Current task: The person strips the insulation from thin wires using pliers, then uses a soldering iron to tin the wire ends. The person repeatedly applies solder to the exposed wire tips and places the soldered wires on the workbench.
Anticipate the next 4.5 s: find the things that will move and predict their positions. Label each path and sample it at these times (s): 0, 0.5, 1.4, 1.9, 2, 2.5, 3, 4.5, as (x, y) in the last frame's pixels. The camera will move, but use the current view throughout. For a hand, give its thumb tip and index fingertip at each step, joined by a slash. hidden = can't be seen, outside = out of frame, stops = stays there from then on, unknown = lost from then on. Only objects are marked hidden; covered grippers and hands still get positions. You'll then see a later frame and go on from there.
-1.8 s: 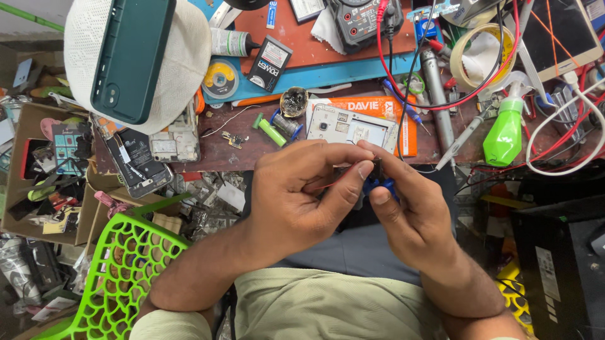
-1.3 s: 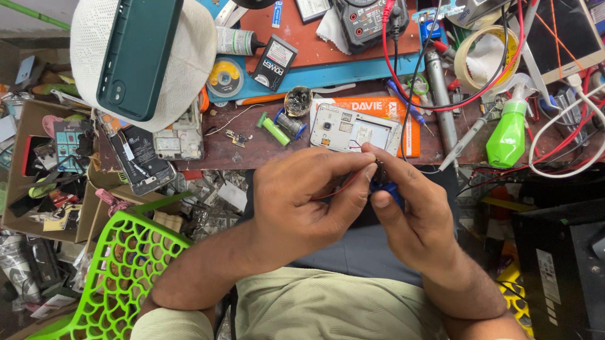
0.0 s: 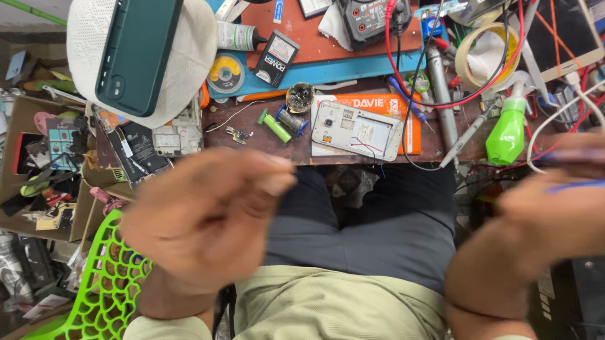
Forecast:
blue-handled cutting pliers: (567, 175) (476, 96) (459, 88) stops
thin red wire: (269, 189) (337, 193) (391, 150) (451, 180) (447, 152) (378, 151) (384, 155) (367, 145)
left hand: (280, 168)/(272, 154) (357, 174)/(352, 159) (374, 163)/(375, 153) (328, 73)/(325, 55) (326, 72)/(324, 52) (387, 162)/(388, 140) (382, 163)/(381, 153) (374, 160)/(375, 149)
right hand: (592, 144)/(602, 122) (458, 87)/(490, 52) (427, 147)/(421, 150) (544, 129)/(535, 121) (470, 139)/(467, 129) (398, 162)/(382, 163) (381, 167)/(384, 155) (375, 163)/(381, 149)

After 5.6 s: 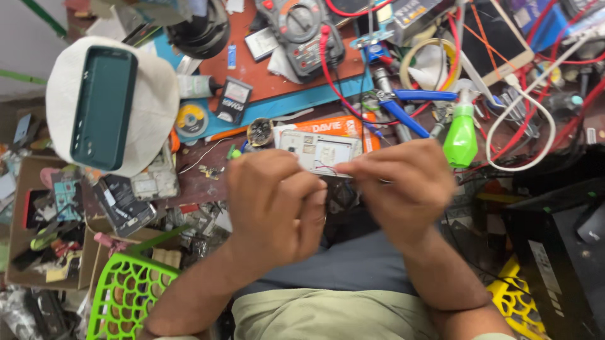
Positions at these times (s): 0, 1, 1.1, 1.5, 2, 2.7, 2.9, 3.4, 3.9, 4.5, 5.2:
thin black wire: hidden hidden hidden (336, 190) (352, 209) (336, 206) (338, 194) (348, 176) (359, 172) (344, 177) (356, 216)
left hand: (324, 189)/(315, 179) (269, 124)/(263, 124) (270, 121)/(263, 121) (327, 201)/(322, 200) (325, 198)/(329, 188) (324, 209)/(316, 202) (329, 207)/(316, 197) (336, 188)/(323, 174) (346, 179)/(329, 161) (336, 186)/(323, 170) (353, 226)/(359, 205)
right hand: (350, 166)/(360, 162) (328, 135)/(334, 119) (331, 135)/(338, 120) (353, 191)/(345, 180) (364, 212)/(352, 218) (348, 209)/(337, 211) (340, 202)/(338, 192) (351, 182)/(350, 171) (370, 174)/(362, 163) (347, 178)/(347, 169) (362, 216)/(366, 210)

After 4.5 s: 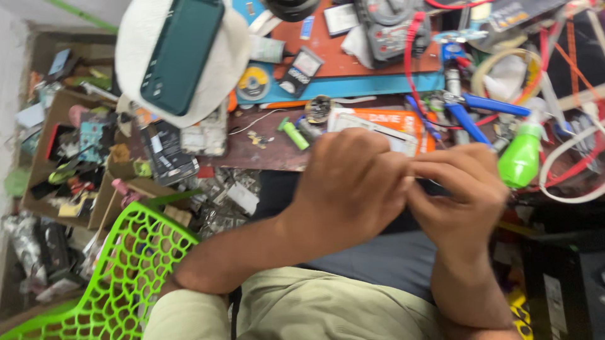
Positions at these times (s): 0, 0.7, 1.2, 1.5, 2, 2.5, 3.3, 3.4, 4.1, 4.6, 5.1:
blue-handled cutting pliers: (469, 110) (469, 110) (469, 110) (459, 105) (502, 97) (412, 190) (407, 221) (406, 220) (411, 257) (416, 251) (409, 233)
thin black wire: (413, 173) (420, 214) (353, 177) (402, 142) (397, 149) (388, 170) (394, 199) (393, 197) (398, 222) (396, 226) (394, 204)
left hand: (409, 180)/(402, 161) (419, 223)/(432, 203) (350, 180)/(350, 174) (397, 143)/(398, 137) (389, 152)/(388, 147) (382, 173)/(378, 181) (382, 204)/(384, 207) (381, 203)/(383, 208) (390, 222)/(384, 224) (389, 230)/(391, 230) (387, 211)/(389, 197)
right hand: (406, 175)/(413, 166) (422, 215)/(427, 210) (491, 119)/(508, 97) (451, 117)/(473, 77) (496, 95)/(511, 66) (434, 178)/(401, 157) (423, 238)/(402, 201) (422, 236)/(399, 200) (423, 258)/(402, 232) (419, 261)/(411, 233) (421, 242)/(415, 214)

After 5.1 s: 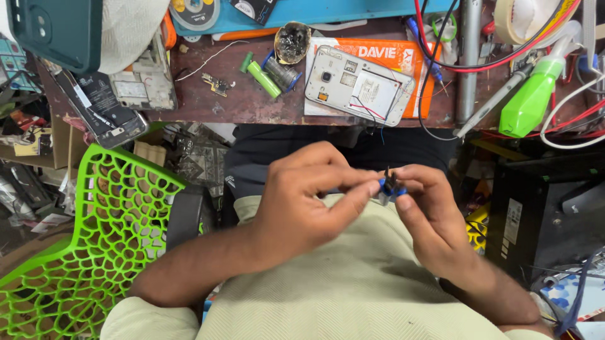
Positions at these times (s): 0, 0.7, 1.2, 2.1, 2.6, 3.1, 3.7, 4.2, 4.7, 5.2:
blue-handled cutting pliers: (390, 187) (394, 222) (394, 226) (384, 212) (458, 182) (343, 9) outside stops
thin black wire: (378, 179) (382, 205) (380, 212) (367, 213) (359, 221) (378, 205) (365, 111) (382, 153) (390, 149) (389, 143)
left hand: (370, 187)/(373, 172) (375, 218)/(377, 202) (378, 223)/(381, 207) (395, 234)/(332, 229) (378, 202)/(327, 223) (371, 211)/(371, 206) (349, 126)/(359, 107) (377, 143)/(373, 131) (387, 157)/(392, 142) (379, 155)/(376, 146)
right hand: (402, 199)/(399, 170) (391, 231)/(384, 194) (389, 232)/(389, 198) (386, 235)/(383, 195) (465, 204)/(469, 156) (324, 42)/outside (379, 119)/(346, 113) (387, 133)/(382, 123) (393, 157)/(395, 144) (397, 155)/(403, 144)

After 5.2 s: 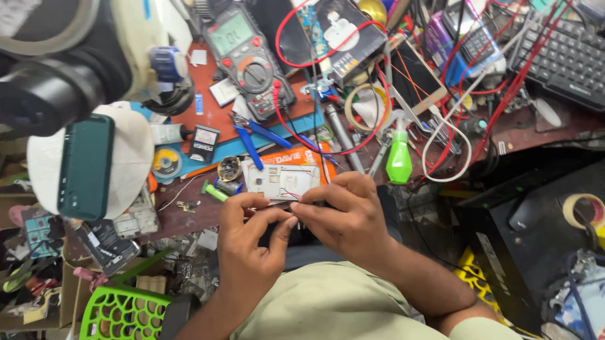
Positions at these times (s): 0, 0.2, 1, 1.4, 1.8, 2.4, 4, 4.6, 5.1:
thin black wire: (292, 211) (293, 208) (276, 220) (280, 216) (285, 211) (295, 191) (289, 192) (288, 204) (291, 203)
dark green phone case: (86, 167) (86, 167) (86, 167) (86, 167) (86, 167) (86, 167) outside hidden hidden
white knitted cap: (90, 165) (90, 165) (90, 165) (90, 165) (90, 165) (90, 165) outside hidden hidden
left hand: (291, 221)/(284, 215) (290, 218)/(285, 212) (269, 221)/(265, 217) (270, 227)/(276, 218) (283, 214)/(280, 205) (291, 201)/(289, 193) outside unknown
right hand: (302, 217)/(296, 208) (300, 215)/(297, 205) (318, 229)/(320, 191) (292, 227)/(270, 201) (286, 207)/(292, 168) (303, 189)/(339, 147) (294, 184)/(318, 143) (295, 195)/(313, 152) (300, 196)/(313, 153)

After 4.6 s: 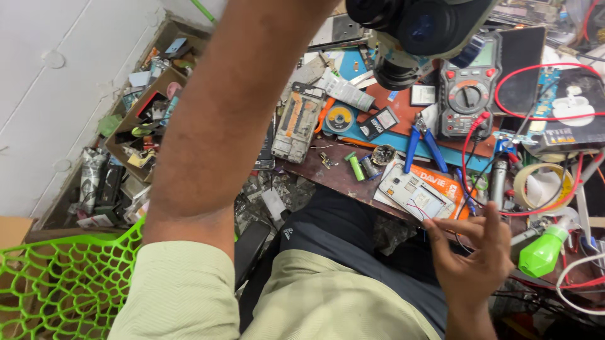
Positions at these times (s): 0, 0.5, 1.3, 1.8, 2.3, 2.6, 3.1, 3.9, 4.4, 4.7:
thin black wire: (425, 222) (428, 223) (416, 219) (394, 221) (393, 220) (385, 223) (388, 240) (377, 234) (368, 241) (375, 244)
gray phone chassis with orange strips: (298, 123) (298, 123) (305, 114) (225, 103) (262, 128) (258, 132) stops
right hand: (430, 219)/(498, 196) (433, 223)/(496, 197) (421, 219)/(476, 190) (398, 221)/(441, 190) (400, 219)/(442, 188) (392, 223)/(440, 185) (401, 241)/(427, 196) (391, 232)/(425, 201) (372, 250)/(369, 238) (375, 248)/(380, 242)

